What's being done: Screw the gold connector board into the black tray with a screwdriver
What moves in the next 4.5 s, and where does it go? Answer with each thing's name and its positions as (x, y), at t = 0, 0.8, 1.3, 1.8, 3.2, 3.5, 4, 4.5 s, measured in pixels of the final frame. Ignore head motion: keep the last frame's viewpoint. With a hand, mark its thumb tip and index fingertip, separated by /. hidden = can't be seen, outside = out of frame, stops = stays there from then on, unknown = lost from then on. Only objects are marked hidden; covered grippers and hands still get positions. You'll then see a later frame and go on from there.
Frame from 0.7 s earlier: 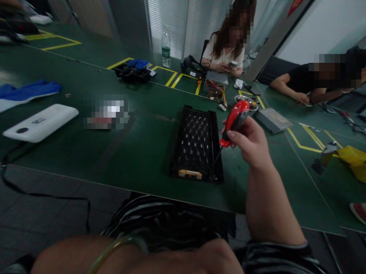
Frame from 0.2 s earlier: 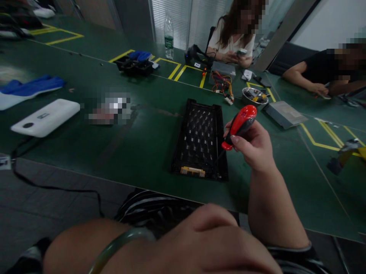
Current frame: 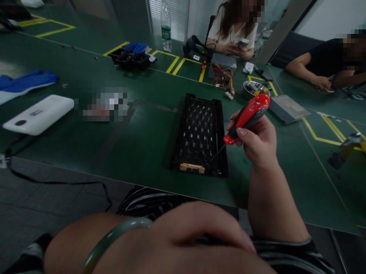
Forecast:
red and black screwdriver: (239, 126) (264, 117) (254, 117) (238, 121) (215, 137) (215, 137) (229, 132) (241, 120)
right hand: (236, 131)/(235, 119) (265, 115)/(266, 108) (255, 114)/(255, 108) (238, 120)/(238, 113) (208, 147)/(212, 134) (204, 155)/(212, 141) (225, 137)/(227, 129) (231, 118)/(243, 118)

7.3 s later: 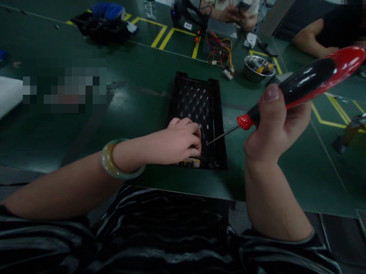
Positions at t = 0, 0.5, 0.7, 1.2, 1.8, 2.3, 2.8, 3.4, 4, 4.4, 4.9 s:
red and black screwdriver: (273, 104) (276, 105) (267, 111) (263, 119) (239, 118) (238, 114) (253, 113) (248, 97) (225, 100) (239, 96) (256, 93)
left hand: (199, 153)/(197, 153) (203, 154)/(199, 151) (202, 153)/(200, 152) (197, 149)/(199, 152) (196, 155)/(199, 155) (199, 156)/(198, 155) (198, 156)/(198, 156) (192, 124)/(195, 123) (184, 111)/(186, 102) (187, 112)/(189, 101) (186, 106)/(188, 102)
right hand: (272, 91)/(268, 102) (274, 92)/(267, 105) (256, 105)/(255, 115) (250, 120)/(246, 122) (212, 133)/(233, 124) (228, 130)/(227, 115) (252, 116)/(253, 107) (239, 98)/(252, 89) (220, 103)/(230, 99) (239, 91)/(248, 93) (263, 86)/(266, 91)

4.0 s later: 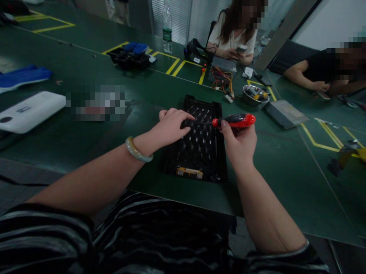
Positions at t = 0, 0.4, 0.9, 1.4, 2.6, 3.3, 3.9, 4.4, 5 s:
red and black screwdriver: (226, 122) (238, 120) (251, 120) (260, 127) (279, 147) (261, 147) (257, 144) (259, 144) (259, 147)
left hand: (191, 128)/(193, 120) (194, 129)/(196, 120) (194, 124)/(195, 121) (209, 165)/(210, 171) (208, 167)/(205, 168) (206, 171)/(206, 170) stops
right hand: (222, 124)/(231, 121) (237, 117)/(245, 118) (256, 115)/(259, 118) (258, 125)/(263, 122) (262, 132)/(261, 123) (254, 147)/(251, 143) (248, 147)/(249, 141) (252, 146)/(252, 138) (249, 151)/(247, 151)

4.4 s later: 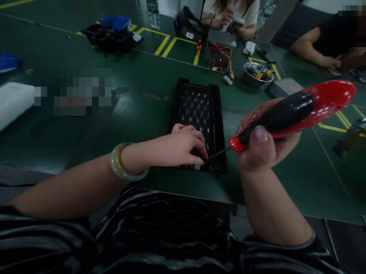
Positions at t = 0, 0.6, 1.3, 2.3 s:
red and black screwdriver: (266, 127) (265, 131) (250, 117) (229, 102)
left hand: (204, 162)/(204, 161) (204, 163)/(204, 161) (205, 164)/(204, 160) (195, 129)/(196, 125)
right hand: (256, 130)/(256, 120) (252, 136)/(250, 137) (220, 137)/(237, 114) (224, 112)/(226, 93)

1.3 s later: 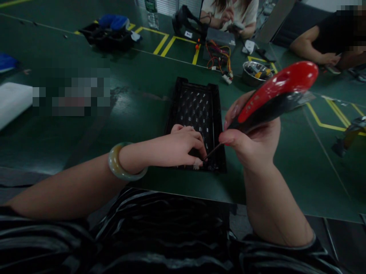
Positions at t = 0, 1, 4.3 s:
red and black screwdriver: (249, 116) (228, 101) (203, 124)
left hand: (204, 163)/(203, 160) (194, 128)/(195, 125) (181, 110)/(173, 93)
right hand: (218, 136)/(236, 113) (222, 111)/(224, 92) unknown

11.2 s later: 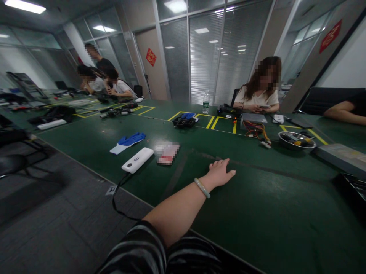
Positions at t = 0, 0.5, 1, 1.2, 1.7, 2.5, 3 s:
red and black screwdriver: hidden hidden outside (340, 205) (251, 176) (247, 172) (247, 172)
black plastic tray: hidden hidden outside (339, 218) (246, 182) (241, 181) (241, 181)
gold connector board: hidden hidden outside (314, 206) (238, 180) (237, 180) (240, 179)
left hand: (236, 171)/(229, 160) (235, 168)/(229, 159) (234, 167)/(229, 159) (233, 163)/(229, 158) (229, 157)/(228, 154) (227, 158)/(224, 156) (233, 161)/(229, 158)

